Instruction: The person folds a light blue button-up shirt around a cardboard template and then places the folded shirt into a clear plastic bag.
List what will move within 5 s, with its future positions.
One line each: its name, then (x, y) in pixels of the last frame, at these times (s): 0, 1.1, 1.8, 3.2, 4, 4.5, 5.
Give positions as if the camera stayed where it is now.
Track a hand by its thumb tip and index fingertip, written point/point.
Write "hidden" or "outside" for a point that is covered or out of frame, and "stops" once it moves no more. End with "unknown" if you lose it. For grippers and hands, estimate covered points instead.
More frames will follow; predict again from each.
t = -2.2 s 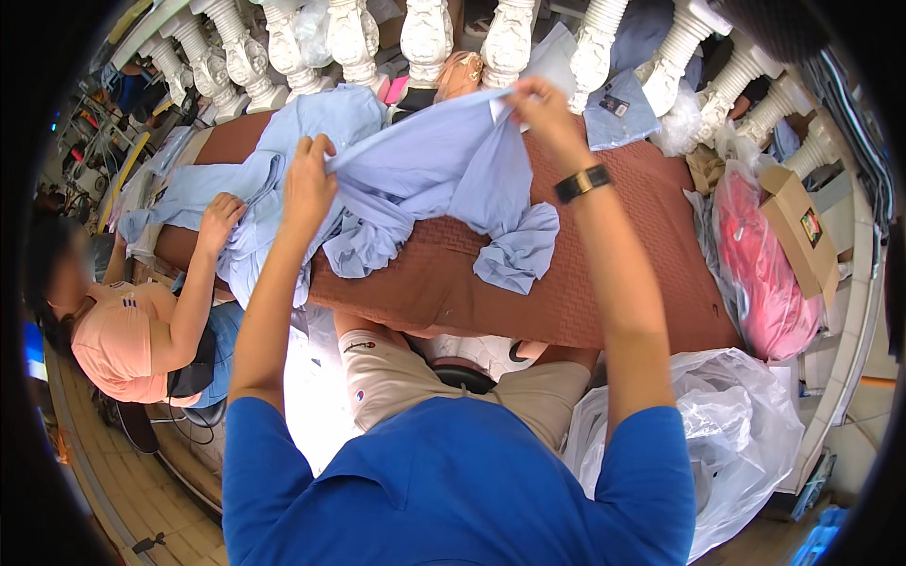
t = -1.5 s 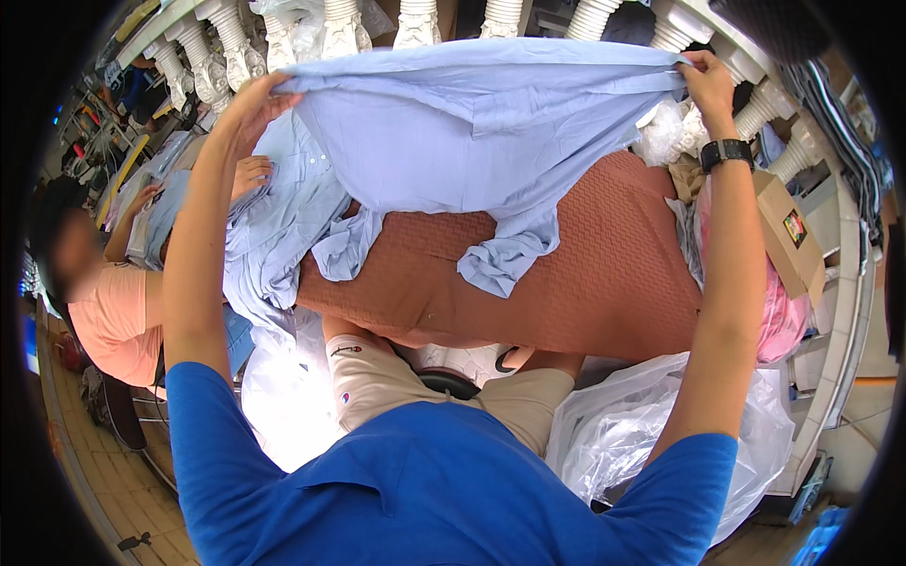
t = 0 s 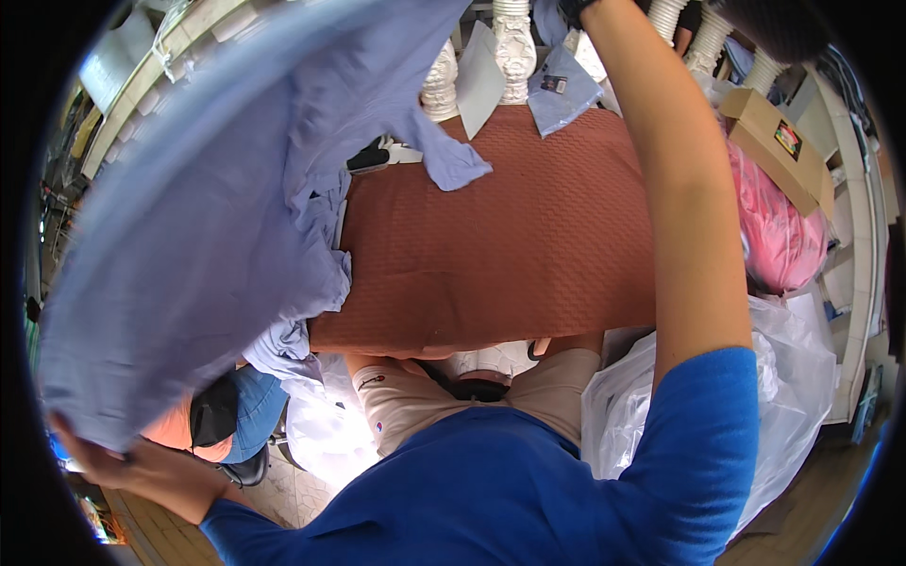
light blue button-up shirt: (234, 198) (512, 243) (504, 263) (514, 252) (519, 256) (522, 255) (525, 250)
right hand: outside (630, 259)/(659, 261) (657, 268)/(668, 267) (641, 198)/(647, 200) (648, 185)/(652, 185) (648, 194)/(658, 197) (662, 252)/(674, 254)

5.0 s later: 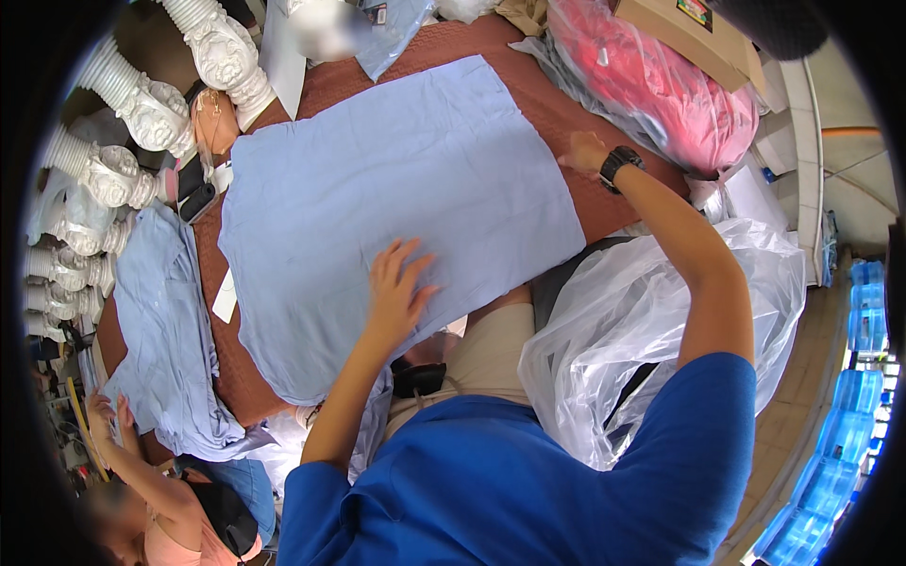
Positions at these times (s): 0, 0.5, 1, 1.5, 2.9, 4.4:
light blue button-up shirt: (396, 219) (383, 230) (375, 228) (397, 217) stops
cardboard template: (283, 59) (283, 59) (283, 59) (283, 59) (303, 258) (295, 258)
left hand: (433, 283)/(428, 257) (300, 383)/(290, 387) (261, 288)/(241, 280) (277, 226)/(257, 206) (272, 324)/(260, 302) (263, 319)/(255, 305)
right hand: (563, 161)/(579, 160) (583, 223)/(589, 222) (483, 159)/(474, 131) (342, 126)/(363, 90) (372, 226)/(364, 208) (350, 247)/(344, 232)

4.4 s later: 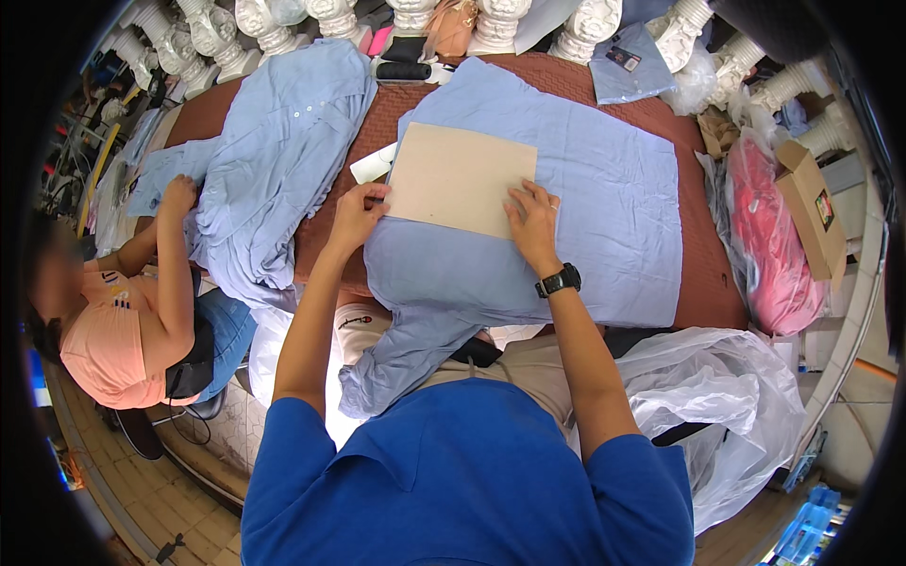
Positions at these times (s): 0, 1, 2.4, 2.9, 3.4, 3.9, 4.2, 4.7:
light blue button-up shirt: (559, 212) (559, 212) (543, 229) (562, 197) (554, 185) (564, 185) (567, 182) (553, 181)
cardboard template: (460, 180) (465, 179) (434, 138) stops
left hand: (385, 205)/(387, 189) (459, 209)/(457, 178) (429, 209)/(443, 197) (425, 145)/(436, 174) (433, 181)/(429, 157) (439, 170)/(435, 151) (438, 169)/(430, 150) (430, 176)/(420, 158)
right hand: (510, 206)/(513, 191) (509, 209)/(510, 195) (418, 344)/(414, 343) (490, 130)/(467, 144) (595, 323)/(609, 309) (671, 293)/(670, 282) (671, 261)/(668, 263) (680, 265)/(695, 256)

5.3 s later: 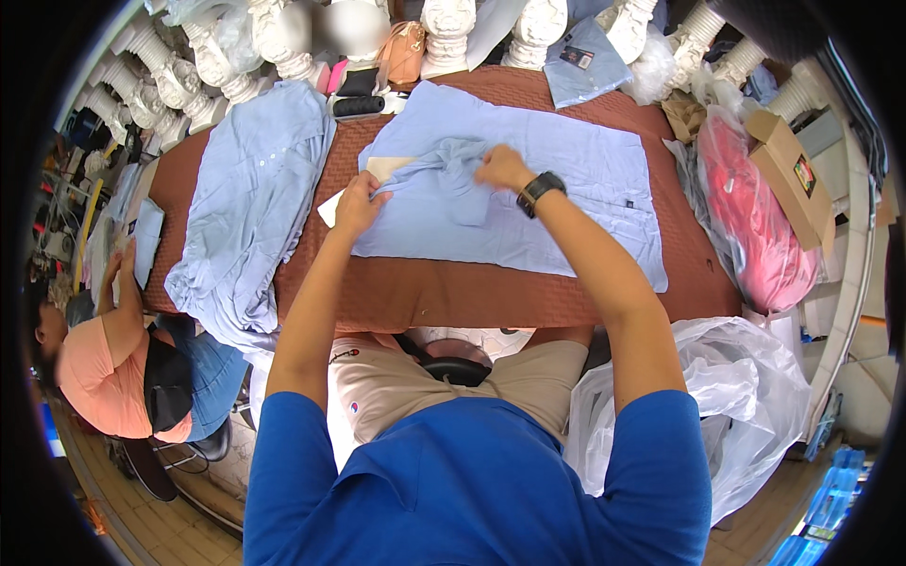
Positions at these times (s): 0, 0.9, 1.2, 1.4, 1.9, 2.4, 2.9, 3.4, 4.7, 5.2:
light blue button-up shirt: (510, 198) (494, 197) (496, 208) (483, 208) (481, 204) (480, 206) (508, 192) (505, 194) (488, 198) (503, 219)
left hand: (390, 196)/(374, 184) (368, 219)/(368, 196) (351, 257)/(345, 238) (342, 252)/(341, 238) (353, 247)/(346, 243) (333, 240)/(329, 232) (361, 223)/(358, 201) (445, 204)/(442, 175) (444, 202)/(439, 175) (435, 207)/(416, 176)
right hand: (470, 177)/(484, 171) (531, 193)/(534, 169) (458, 173)/(463, 152) (440, 177)/(447, 156) (422, 173)/(429, 158) (422, 176)/(429, 159) (423, 181)/(432, 160) (532, 201)/(532, 181) (459, 101)/(468, 82) (597, 169)/(582, 158)

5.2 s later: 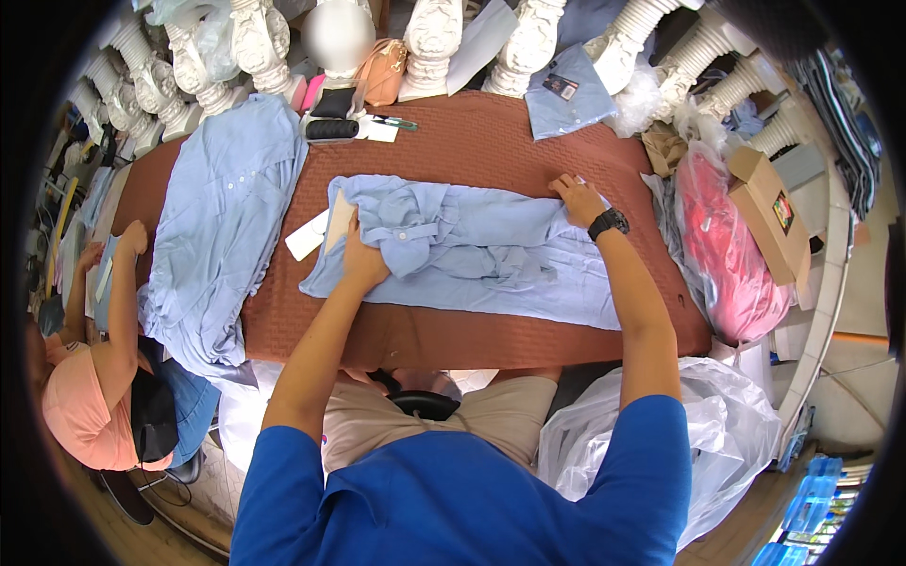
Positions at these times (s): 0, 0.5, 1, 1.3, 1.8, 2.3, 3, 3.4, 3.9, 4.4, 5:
left hand: (405, 239)/(387, 205) (404, 239)/(388, 205) (372, 202)/(365, 205) (349, 224)/(352, 209) (333, 217)/(337, 205) (341, 197)/(338, 184) (358, 312)/(370, 293) (342, 196)/(329, 189) (331, 209)/(333, 198) (394, 237)/(404, 229) (404, 217)/(408, 212)
right hand: (573, 202)/(558, 190) (630, 263)/(626, 255) (605, 286)/(598, 277) (495, 224)/(484, 198) (419, 272)/(412, 262) (551, 246)/(562, 222) (581, 281)/(577, 275) (590, 234)/(600, 220) (579, 245)/(597, 228) (376, 372)/(340, 365) (547, 266)/(557, 268)

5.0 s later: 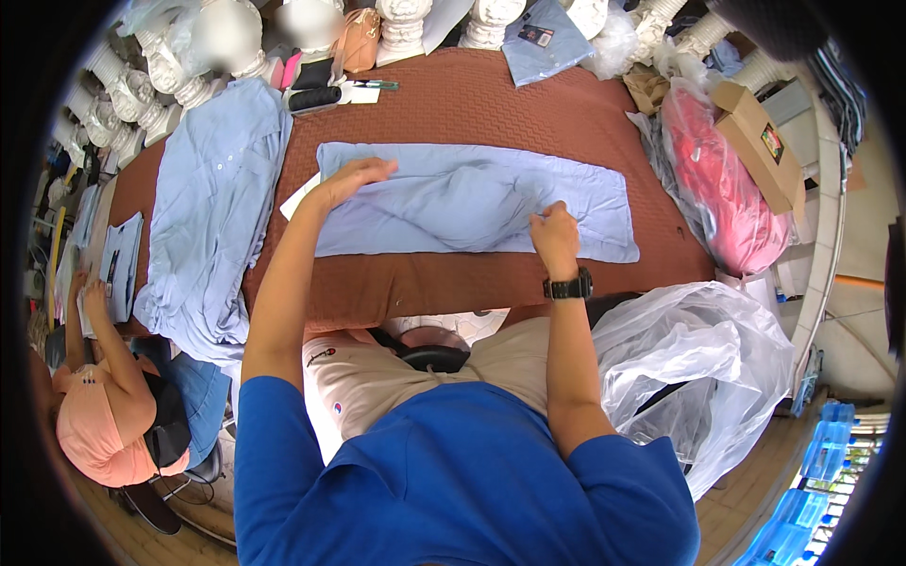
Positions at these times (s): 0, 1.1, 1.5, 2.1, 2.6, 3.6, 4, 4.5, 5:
light blue button-up shirt: (474, 201) (461, 199) (461, 199) (461, 199) (464, 197) (458, 202) (444, 195) (437, 197) (436, 196)
left hand: (392, 170)/(395, 168) (402, 176)/(385, 145) (329, 153)/(331, 135) (316, 147)/(324, 132) (321, 163)/(327, 151) (528, 223)/(535, 193) (525, 161)/(520, 164) (564, 246)/(574, 224) (532, 176)/(536, 164)
right hand: (540, 202)/(550, 204) (529, 159)/(547, 139) (553, 171)/(574, 155) (549, 179)/(568, 163) (548, 179)/(567, 164) (611, 208)/(627, 197) (584, 167)/(584, 159) (563, 174)/(579, 166) (567, 166)/(572, 169)

